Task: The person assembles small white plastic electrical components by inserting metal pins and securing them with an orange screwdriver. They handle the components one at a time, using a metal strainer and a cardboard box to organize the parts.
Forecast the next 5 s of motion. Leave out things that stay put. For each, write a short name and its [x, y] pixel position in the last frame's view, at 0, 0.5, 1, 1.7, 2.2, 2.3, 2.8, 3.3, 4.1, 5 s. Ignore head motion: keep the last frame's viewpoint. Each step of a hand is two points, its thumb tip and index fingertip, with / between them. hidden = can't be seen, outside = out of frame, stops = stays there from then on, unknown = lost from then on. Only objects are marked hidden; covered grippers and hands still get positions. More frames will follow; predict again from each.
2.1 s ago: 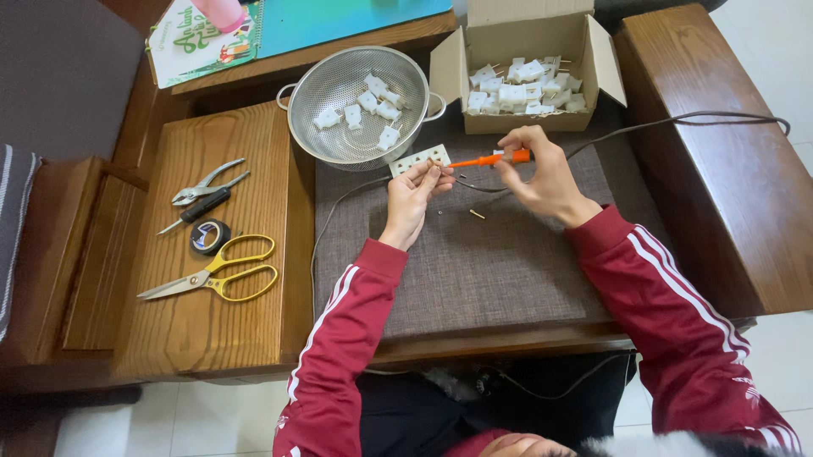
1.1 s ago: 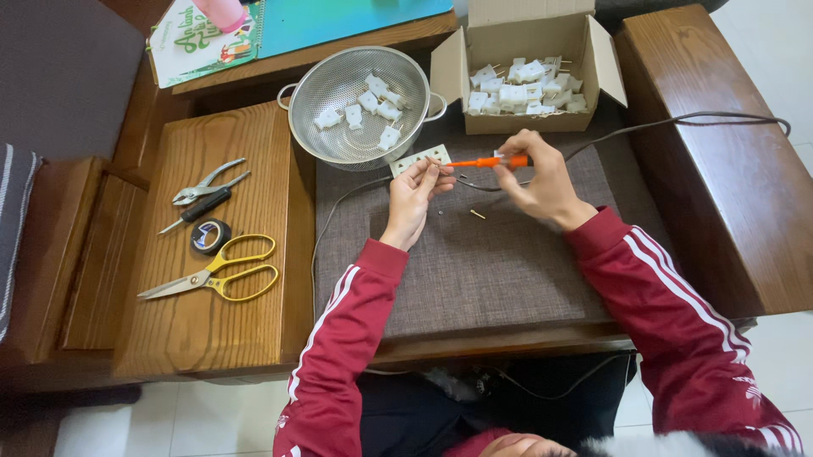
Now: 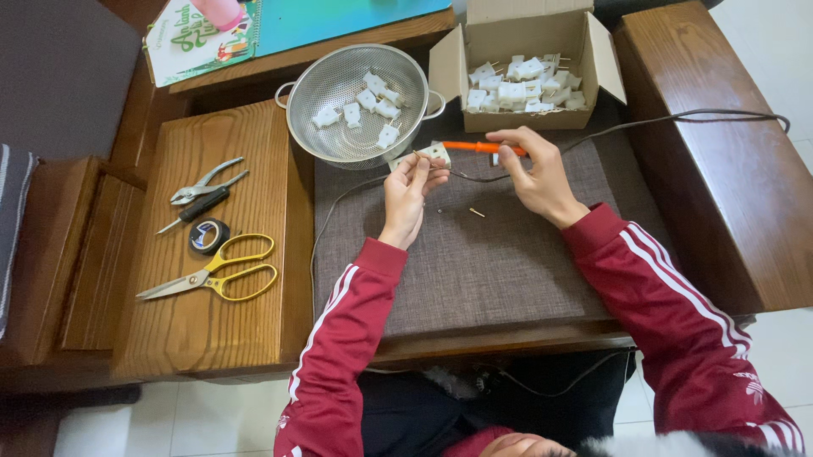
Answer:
orange screwdriver: [484, 147] [480, 142] [502, 130] [486, 159] stops
dark electrical cable: [661, 118] [664, 106] [665, 96] stops
right hand: [501, 146]/[488, 137] [497, 148]/[486, 134] [512, 135]/[503, 125] [495, 158]/[488, 152] [498, 160]/[497, 149] [497, 160]/[495, 150] [494, 152]/[496, 156] [491, 159]/[495, 148] [490, 161]/[491, 158] [487, 163]/[484, 157]

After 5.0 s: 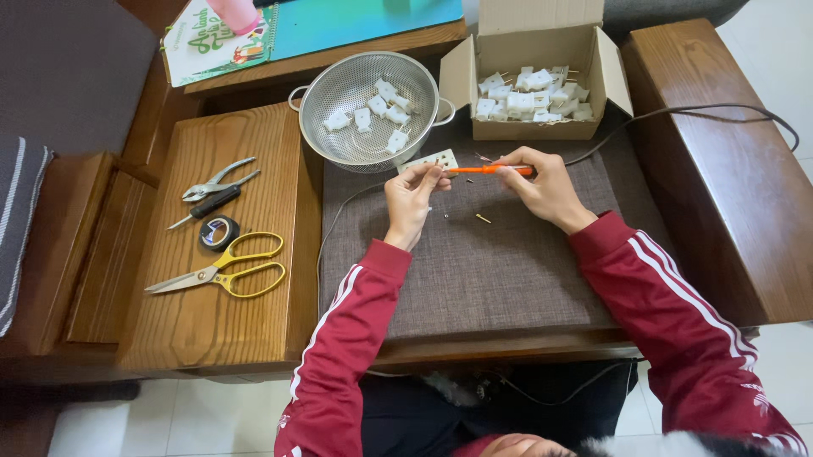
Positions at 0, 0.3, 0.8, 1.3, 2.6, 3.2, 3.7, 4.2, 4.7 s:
orange screwdriver: [493, 169] [494, 169] [511, 142] [505, 147] [499, 165] [497, 165] [496, 167] [514, 141] [505, 148]
brass plug pin: [442, 170] [442, 171] [441, 161] [466, 197] stops
brass plug pin: [483, 218] [483, 218] [483, 218] [483, 218] [438, 163] [441, 165] [442, 166] [470, 193] [477, 216]
left hand: [438, 168]/[440, 163] [440, 169]/[441, 164] [436, 162]/[440, 158] [464, 195]/[462, 191] [436, 164]/[439, 157] [438, 166]/[442, 160] [437, 168]/[440, 161] [464, 191]/[472, 192] [431, 180]/[435, 179]
right hand: [497, 170]/[494, 164] [497, 166]/[496, 175] [522, 139]/[516, 145] [514, 147]/[511, 149] [503, 164]/[499, 158] [501, 165]/[495, 160] [497, 167]/[492, 160] [521, 142]/[518, 132] [514, 152]/[508, 141]

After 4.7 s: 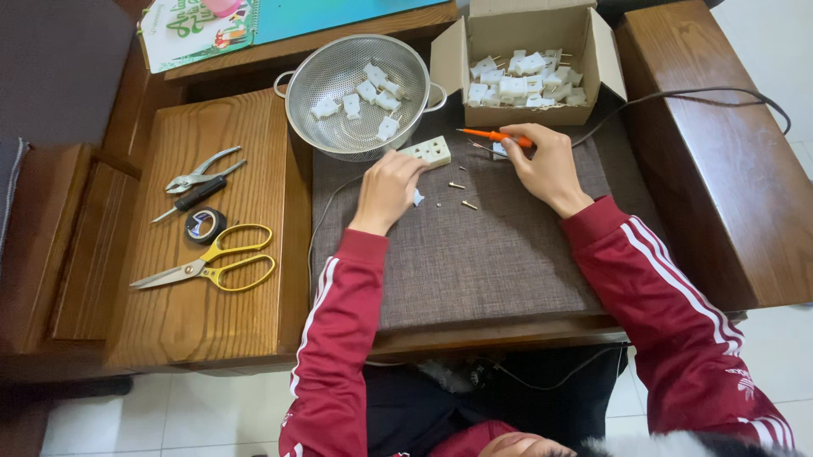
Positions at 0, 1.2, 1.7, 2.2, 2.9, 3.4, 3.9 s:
orange screwdriver: [495, 136] [487, 169] [476, 169] stops
white plastic plug half: [499, 150] [499, 150] [502, 152] [511, 151] [455, 167] [403, 154] [411, 152]
left hand: [422, 169]/[426, 168] [445, 196]/[441, 195] [421, 195]/[421, 187] [424, 201]/[424, 189] [456, 178]/[454, 152] [407, 150]/[401, 137] [415, 152]/[408, 136]
right hand: [505, 140]/[500, 128] [472, 181]/[464, 175] [505, 157]/[502, 145] [501, 161]/[502, 146] [463, 186]/[457, 186] [467, 205]/[471, 197] [467, 199]/[470, 191]

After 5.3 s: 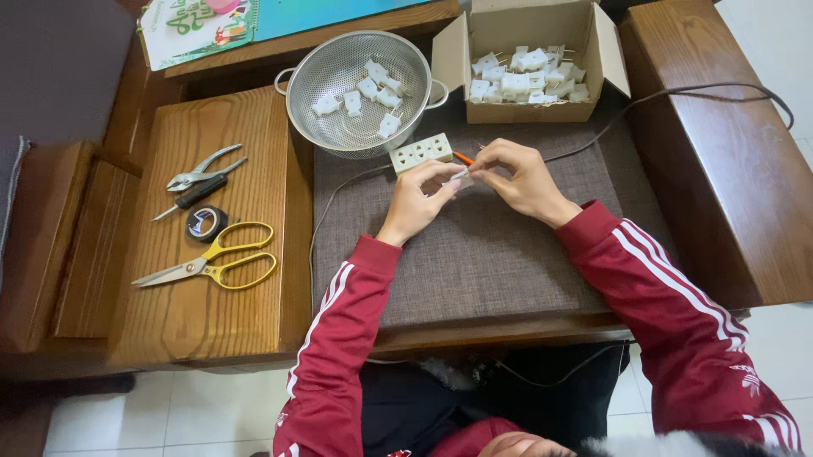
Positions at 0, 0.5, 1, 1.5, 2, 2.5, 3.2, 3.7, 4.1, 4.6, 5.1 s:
white plastic plug half: [461, 180] [457, 181] [455, 175] [455, 172] [453, 167] [457, 170] [454, 162] [461, 166] [456, 170] stops
left hand: [460, 182]/[463, 165] [468, 183]/[465, 171] [460, 178]/[464, 166] [461, 175]/[463, 163] [454, 166]/[454, 156] [462, 171]/[461, 160] [456, 165]/[450, 152] [458, 173]/[452, 161] [464, 175]/[455, 158] [464, 174]/[466, 161] [468, 179]/[462, 167]
right hand: [473, 172]/[470, 168] [471, 180]/[467, 175] [472, 176]/[465, 173] [471, 172]/[467, 165] [471, 166]/[467, 159] [465, 175]/[463, 163] [483, 156]/[481, 152] [474, 163]/[475, 160] [470, 168]/[469, 163] stops

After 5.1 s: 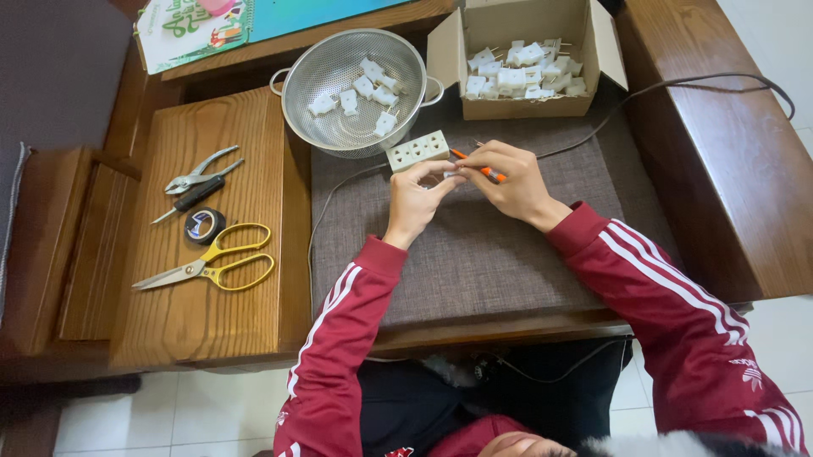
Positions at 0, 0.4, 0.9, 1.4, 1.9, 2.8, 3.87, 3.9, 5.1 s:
brass plug pin: [458, 181] [458, 181] [458, 181] [452, 183] [456, 183] [459, 181] [461, 152] [461, 152] [457, 163]
white plastic plug half: [451, 174] [450, 171] [440, 167] [424, 160] [433, 161] [441, 159] [444, 149] [444, 147] [454, 146]
left hand: [464, 177]/[457, 165] [460, 175]/[459, 156] [442, 163]/[446, 154] [427, 157]/[429, 147] [427, 155]/[430, 147] [431, 155]/[430, 146] [433, 154]/[430, 143] [432, 154]/[429, 143] [451, 160]/[445, 149]
right hand: [463, 168]/[462, 165] [464, 168]/[458, 164] [470, 159]/[464, 151] [454, 196]/[451, 192] [459, 189]/[464, 186] [464, 187]/[466, 179] [468, 159]/[464, 149] [468, 159]/[464, 149] [458, 165]/[463, 151]

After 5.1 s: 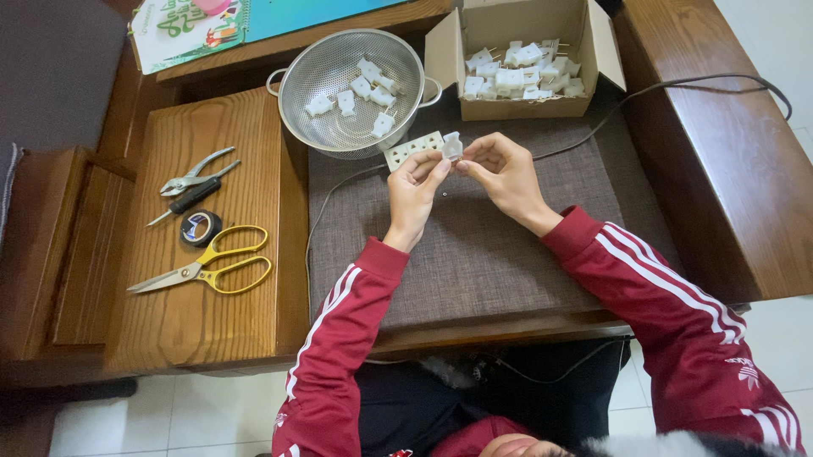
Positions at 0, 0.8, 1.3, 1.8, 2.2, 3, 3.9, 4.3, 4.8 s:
brass plug pin: [456, 164] [457, 165] [459, 163] [461, 164] [459, 164] [457, 168] [415, 161] [406, 163] [406, 165]
brass plug pin: [448, 163] [449, 165] [451, 163] [453, 163] [453, 163] [451, 168] [408, 158] [399, 159] [401, 160]
white plastic plug half: [452, 147] [452, 149] [456, 149] [460, 150] [456, 150] [455, 153] [415, 143] [407, 149] [410, 152]
left hand: [450, 160]/[443, 150] [450, 161]/[444, 146] [454, 164]/[449, 149] [455, 166]/[450, 149] [452, 163]/[446, 145] [453, 163]/[447, 150] [405, 151]/[406, 142] stops
right hand: [457, 165]/[462, 151] [460, 163]/[462, 152] [458, 162]/[458, 150] [459, 162]/[460, 154] [456, 167]/[459, 157] [457, 166]/[456, 161] [458, 165]/[453, 161] [405, 208]/[411, 192] [413, 218]/[415, 203]

